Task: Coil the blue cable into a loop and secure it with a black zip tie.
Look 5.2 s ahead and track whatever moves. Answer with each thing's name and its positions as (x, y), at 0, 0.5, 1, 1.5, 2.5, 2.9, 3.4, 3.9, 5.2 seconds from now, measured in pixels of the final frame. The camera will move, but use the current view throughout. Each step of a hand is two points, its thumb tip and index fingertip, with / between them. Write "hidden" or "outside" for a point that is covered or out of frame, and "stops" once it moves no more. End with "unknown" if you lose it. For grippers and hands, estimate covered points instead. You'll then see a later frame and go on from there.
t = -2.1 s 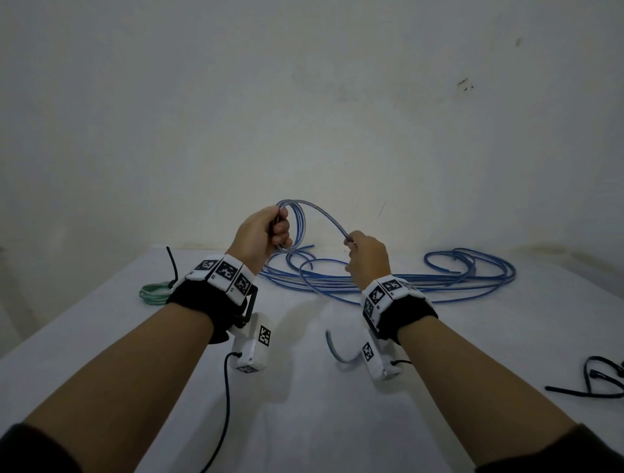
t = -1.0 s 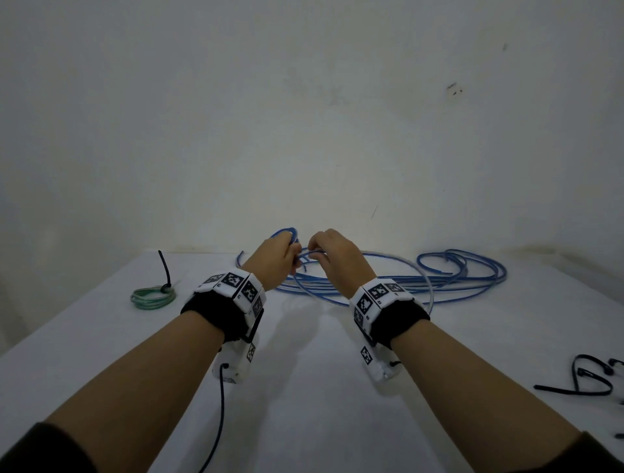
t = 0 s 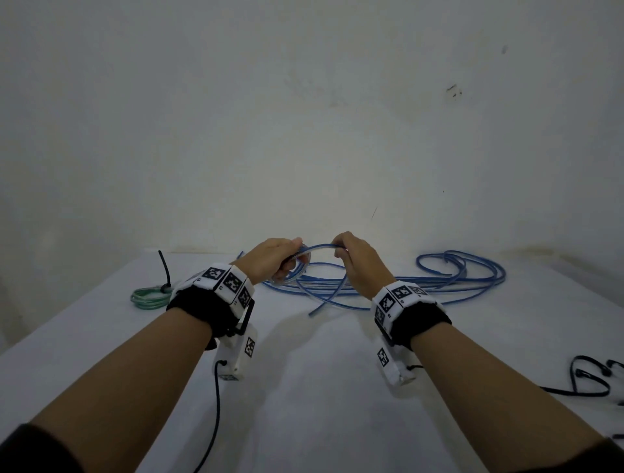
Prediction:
blue cable: (297, 261) (301, 242) (303, 252) (297, 231) (294, 231) (302, 246) (306, 254) (317, 253) (327, 262)
left hand: (300, 237)/(306, 262) (288, 216)/(293, 234) (295, 226)/(293, 244) (277, 207)/(293, 215) (294, 208)/(297, 221) (290, 210)/(295, 235) (303, 224)/(309, 241) (306, 228)/(314, 237) (323, 240)/(323, 251)
right hand: (339, 248)/(335, 248) (343, 247)/(337, 248) (370, 235)/(363, 232) (334, 272)/(322, 267) (312, 258)/(312, 264) (316, 242)/(319, 248) (313, 237)/(306, 224) (325, 234)/(317, 231) (330, 225)/(329, 240)

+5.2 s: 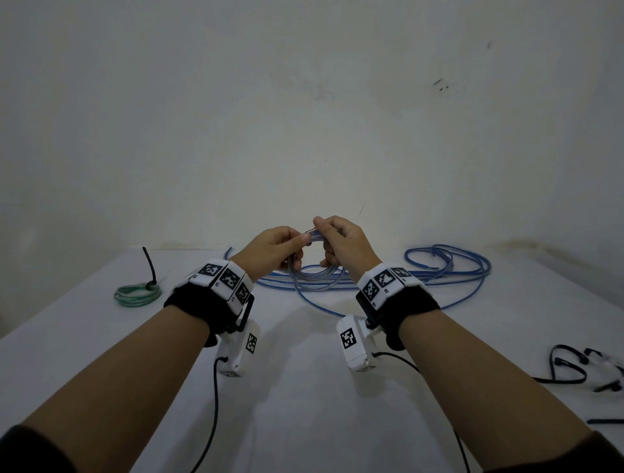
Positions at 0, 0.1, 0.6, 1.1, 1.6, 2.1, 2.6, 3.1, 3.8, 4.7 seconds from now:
blue cable: (313, 257) (314, 257) (347, 255) (429, 260) (513, 285) (524, 305) (477, 289) (425, 275) (341, 273) (309, 268)
black zip tie: (563, 380) (563, 380) (563, 380) (563, 380) (563, 380) (570, 372) (560, 345) (530, 252) (366, 234) (327, 231)
left hand: (308, 234)/(308, 245) (310, 235)/(313, 247) (342, 233)/(341, 249) (424, 230)/(433, 249) (506, 254)/(509, 271) (517, 271)/(520, 290) (466, 258)/(474, 274) (418, 246)/(425, 263) (336, 239)/(336, 252) (306, 230)/(309, 241)
right hand: (315, 219)/(314, 235) (317, 219)/(316, 237) (353, 216)/(352, 229) (441, 226)/(433, 234) (543, 249)/(521, 260) (582, 388)/(570, 375) (560, 364)/(568, 359) (489, 265)/(493, 267) (350, 247)/(346, 247) (325, 235)/(314, 240)

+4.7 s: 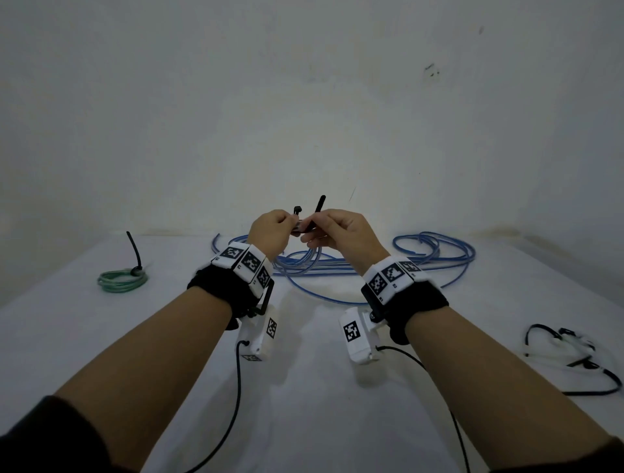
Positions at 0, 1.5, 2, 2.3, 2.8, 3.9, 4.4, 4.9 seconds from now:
blue cable: (297, 252) (308, 250) (314, 265) (316, 264) (290, 245) (200, 259) (186, 262) (206, 249)
black zip tie: (316, 213) (318, 231) (331, 227) (334, 228) (291, 213) (205, 216) (193, 201) (190, 205)
left hand: (295, 213)/(298, 224) (309, 222)/(309, 224) (319, 231)/(325, 236) (324, 231)/(327, 238) (289, 211)/(288, 220) (205, 220)/(208, 219) (181, 221)/(185, 223) (185, 213)/(193, 208)
right hand: (314, 218)/(303, 222) (318, 215)/(317, 219) (343, 210)/(348, 212) (345, 209)/(350, 210) (322, 206)/(322, 210) (207, 219)/(211, 218) (188, 207)/(193, 212) (230, 251)/(230, 257)

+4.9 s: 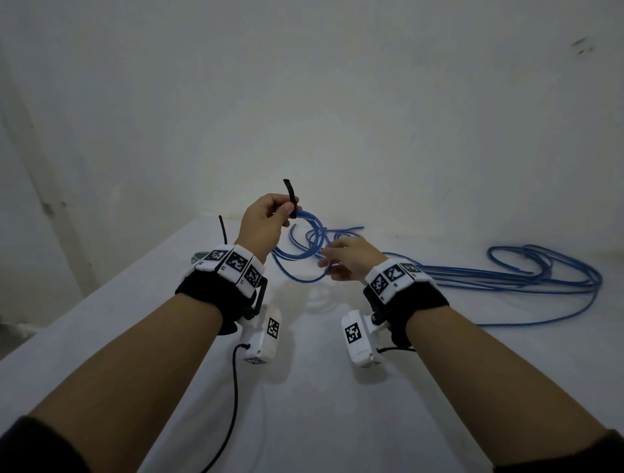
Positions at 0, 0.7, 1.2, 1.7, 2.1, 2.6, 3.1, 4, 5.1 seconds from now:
blue cable: (299, 243) (347, 235) (360, 246) (370, 248) (377, 255) (373, 258) (370, 257) (303, 237) (312, 249)
black zip tie: (292, 197) (332, 192) (361, 212) (374, 208) (398, 192) (402, 196) (394, 193) (310, 178) (330, 214)
left hand: (285, 204)/(292, 199) (334, 201)/(341, 202) (357, 210)/(359, 207) (369, 209)/(370, 210) (377, 215)/(374, 220) (380, 219)/(380, 218) (378, 220)/(377, 213) (299, 197)/(300, 193) (320, 216)/(313, 217)
right hand: (321, 248)/(321, 254) (376, 206)/(368, 207) (379, 212)/(376, 214) (387, 206)/(378, 198) (387, 205)/(386, 206) (391, 207)/(388, 205) (383, 204)/(388, 208) (324, 218)/(318, 224) (319, 209)/(317, 210)

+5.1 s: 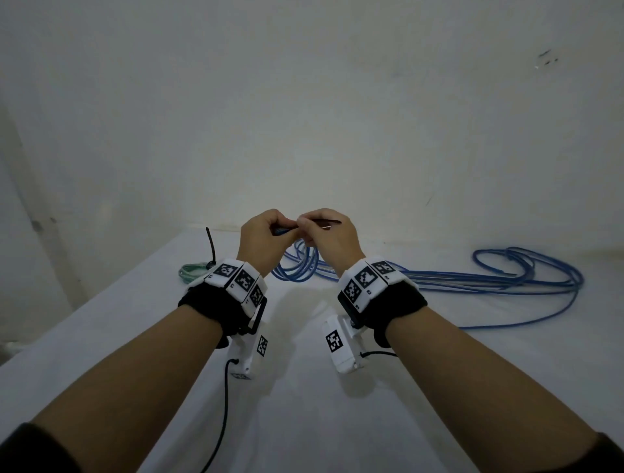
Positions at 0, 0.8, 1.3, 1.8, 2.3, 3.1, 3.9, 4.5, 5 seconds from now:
blue cable: (294, 258) (337, 256) (339, 261) (341, 268) (354, 270) (356, 270) (359, 272) (329, 253) (206, 246)
black zip tie: (312, 223) (351, 223) (345, 228) (356, 227) (372, 205) (377, 213) (374, 213) (332, 220) (210, 221)
left hand: (302, 226)/(295, 227) (323, 224)/(333, 221) (333, 231)/(334, 225) (339, 240)/(342, 233) (345, 231)/(351, 223) (355, 234)/(355, 232) (361, 244)/(362, 228) (329, 226)/(329, 213) (215, 227)/(220, 216)
right hand: (301, 219)/(299, 220) (339, 237)/(334, 232) (353, 234)/(345, 231) (347, 224)/(348, 233) (356, 217)/(360, 222) (357, 220)/(361, 222) (356, 224)/(357, 226) (334, 206)/(330, 223) (225, 231)/(227, 233)

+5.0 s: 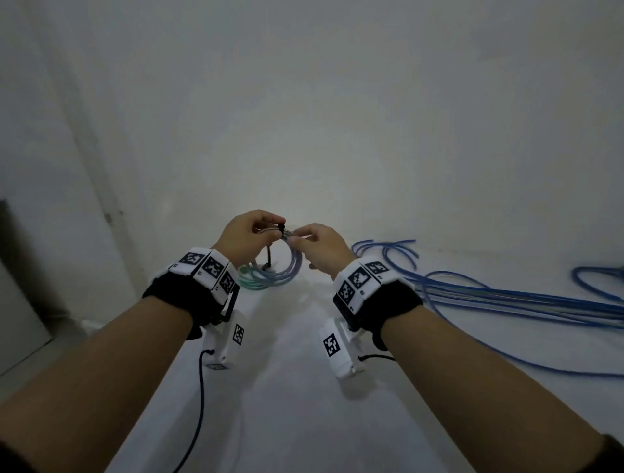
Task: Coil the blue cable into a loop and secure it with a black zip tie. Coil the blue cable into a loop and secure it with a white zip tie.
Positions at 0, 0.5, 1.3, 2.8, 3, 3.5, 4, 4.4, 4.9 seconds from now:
blue cable: (276, 257) (241, 257) (248, 274) (265, 289) stops
black zip tie: (282, 229) (238, 219) (255, 239) (282, 254) stops
blue cable: hidden hidden hidden (493, 253) (497, 250) (535, 213) (491, 237) (489, 252) (521, 265)
left hand: (278, 231)/(284, 219) (239, 235)/(249, 229) (245, 264)/(241, 262) (454, 263)/(453, 264) (477, 248)/(477, 251) (475, 281)/(486, 290) (481, 225)/(499, 210) (489, 249)/(496, 261) (514, 251)/(521, 283)
right hand: (289, 236)/(290, 238) (247, 240)/(248, 243) (268, 260)/(270, 259) (516, 261)/(515, 257) (507, 259)/(498, 246) (604, 221)/(588, 218) (539, 281)/(518, 274) (509, 296)/(501, 277) (530, 254)/(525, 262)

